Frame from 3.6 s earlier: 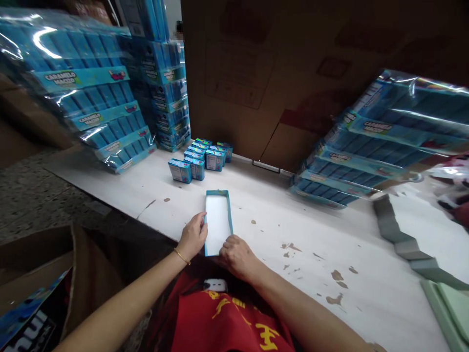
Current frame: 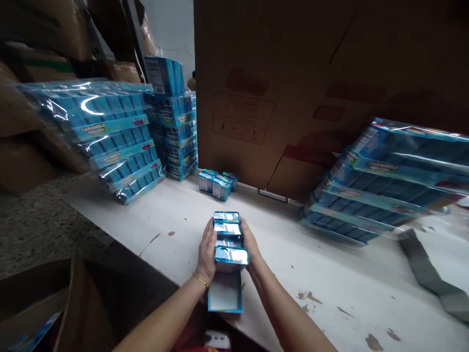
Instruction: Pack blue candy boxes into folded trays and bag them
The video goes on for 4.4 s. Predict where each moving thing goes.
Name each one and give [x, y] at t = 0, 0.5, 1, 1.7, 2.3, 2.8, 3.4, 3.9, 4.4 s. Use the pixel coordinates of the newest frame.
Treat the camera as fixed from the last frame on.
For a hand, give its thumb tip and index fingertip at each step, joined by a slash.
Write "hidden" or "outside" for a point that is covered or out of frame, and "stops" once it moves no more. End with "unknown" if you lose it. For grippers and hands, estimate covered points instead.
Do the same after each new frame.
blue folded cardboard tray: [226, 286] [226, 286] [226, 286] [226, 286] [226, 286] [226, 286] [226, 286] [226, 286] [217, 276]
bunch of four blue candy boxes: [229, 240] [226, 241] [226, 247] [229, 246] [227, 243] [214, 232] [213, 230] [216, 239] [217, 242]
pair of blue candy boxes: [221, 188] [221, 188] [221, 188] [221, 188] [221, 188] [221, 187] [216, 187] [279, 282] [219, 285]
left hand: [214, 231]/[214, 218] [205, 236]/[211, 224] [202, 236]/[207, 227] [200, 241]/[214, 229] [226, 274]/[214, 227] [214, 266]/[204, 225] [215, 271]/[202, 226] [217, 271]/[210, 227] [202, 289]/[205, 264]
right hand: [244, 219]/[234, 216] [233, 218]/[230, 216] [229, 224]/[224, 218] [221, 274]/[216, 251] [243, 226]/[236, 215] [221, 189]/[230, 178] [215, 192]/[220, 177] [281, 295]/[282, 253] [221, 318]/[216, 274]

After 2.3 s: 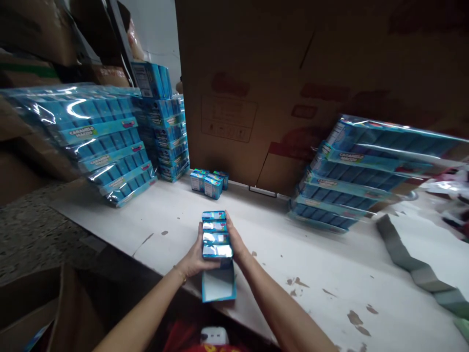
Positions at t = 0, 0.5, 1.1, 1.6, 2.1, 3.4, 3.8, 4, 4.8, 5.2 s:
blue folded cardboard tray: [218, 277] [218, 277] [218, 277] [218, 277] [210, 270] [213, 272] [214, 270] [213, 271] [214, 264] [213, 266]
pair of blue candy boxes: [213, 186] [212, 186] [207, 186] [265, 267] [211, 277] [217, 269] [217, 266] [215, 266] [211, 261] [210, 261]
left hand: [217, 265]/[205, 223] [205, 258]/[196, 221] [207, 264]/[193, 223] [209, 263]/[201, 223] [194, 281]/[198, 259] [199, 292]/[201, 265] [198, 293]/[202, 265] [197, 292]/[201, 265] [200, 290]/[201, 266] [202, 291]/[199, 275]
right hand: [231, 219]/[226, 210] [211, 187]/[220, 177] [206, 191]/[210, 176] [265, 276]/[266, 239] [211, 303]/[206, 263] [226, 293]/[208, 278] [224, 289]/[208, 274] [218, 290]/[206, 274] [211, 287]/[201, 257] [207, 285]/[196, 259]

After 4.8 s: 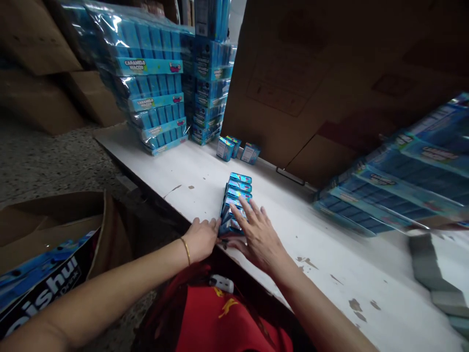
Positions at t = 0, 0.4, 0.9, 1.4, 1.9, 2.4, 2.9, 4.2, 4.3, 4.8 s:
pair of blue candy boxes: [234, 219] [233, 220] [231, 223] [234, 219] [235, 220] [236, 223] [237, 227] [242, 224] [243, 225] [247, 228]
left hand: [220, 239]/[222, 221] [221, 239]/[218, 228] [219, 241]/[219, 230] [220, 239]/[220, 228] [218, 239]/[223, 229] [219, 239]/[225, 227] [221, 245]/[226, 222] [223, 235]/[227, 227] [223, 234]/[227, 227] [228, 240]/[233, 227]
right hand: [235, 238]/[231, 211] [231, 235]/[226, 212] [233, 237]/[222, 217] [230, 236]/[221, 221] [236, 235]/[228, 219] [244, 238]/[231, 225] [250, 239]/[235, 224] [255, 242]/[255, 224] [256, 241]/[254, 225] [264, 243]/[266, 228]

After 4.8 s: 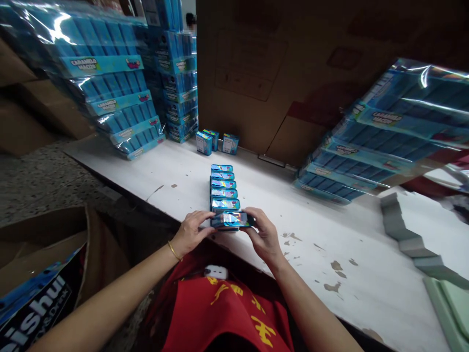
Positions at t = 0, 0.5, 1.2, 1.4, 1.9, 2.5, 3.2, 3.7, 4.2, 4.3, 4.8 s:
right hand: [244, 225]/[243, 211] [238, 227]/[232, 212] [239, 226]/[233, 210] [235, 223]/[227, 205] [232, 224]/[235, 204] [241, 236]/[232, 223] [241, 221]/[233, 216] [228, 211]/[228, 216] [237, 212]/[234, 212] [238, 214]/[234, 213] [235, 214]/[229, 213]

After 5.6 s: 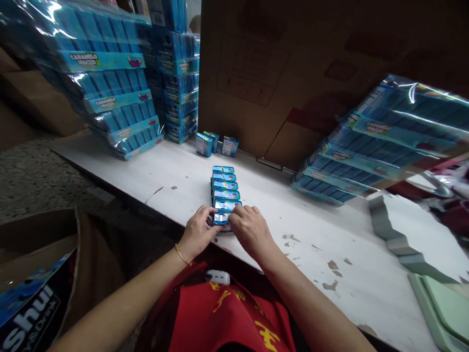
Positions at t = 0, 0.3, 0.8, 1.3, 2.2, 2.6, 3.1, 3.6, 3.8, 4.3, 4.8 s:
left hand: [224, 226]/[219, 214] [223, 225]/[219, 214] [223, 226]/[219, 214] [222, 227]/[219, 215] [222, 227]/[219, 214] [225, 226]/[219, 214] [224, 226]/[219, 214] [223, 226]/[219, 215] [223, 227]/[218, 215] [219, 229]/[221, 211] [214, 230]/[219, 213]
right hand: [230, 221]/[232, 224] [230, 222]/[231, 223] [234, 219]/[235, 221] [235, 218]/[228, 215] [246, 217]/[239, 215] [242, 217]/[237, 217] [238, 217]/[234, 218] [223, 222]/[225, 223] [225, 221]/[225, 222] [232, 228]/[230, 214] [229, 228]/[227, 214]

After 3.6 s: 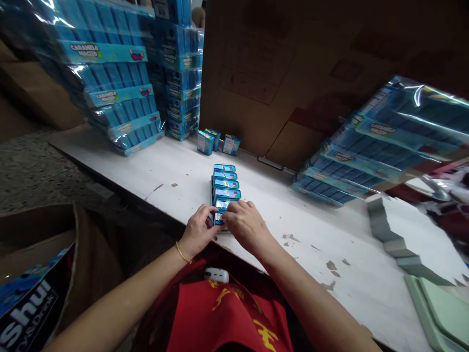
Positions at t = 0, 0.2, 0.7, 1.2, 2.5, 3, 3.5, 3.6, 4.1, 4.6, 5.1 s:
clear plastic bag: hidden hidden hidden hidden outside outside [346, 249] [304, 251] [289, 250] [283, 249] [324, 266]
right hand: [224, 221]/[226, 222] [226, 220]/[226, 220] [232, 226]/[230, 212] [230, 227]/[228, 212] outside unknown

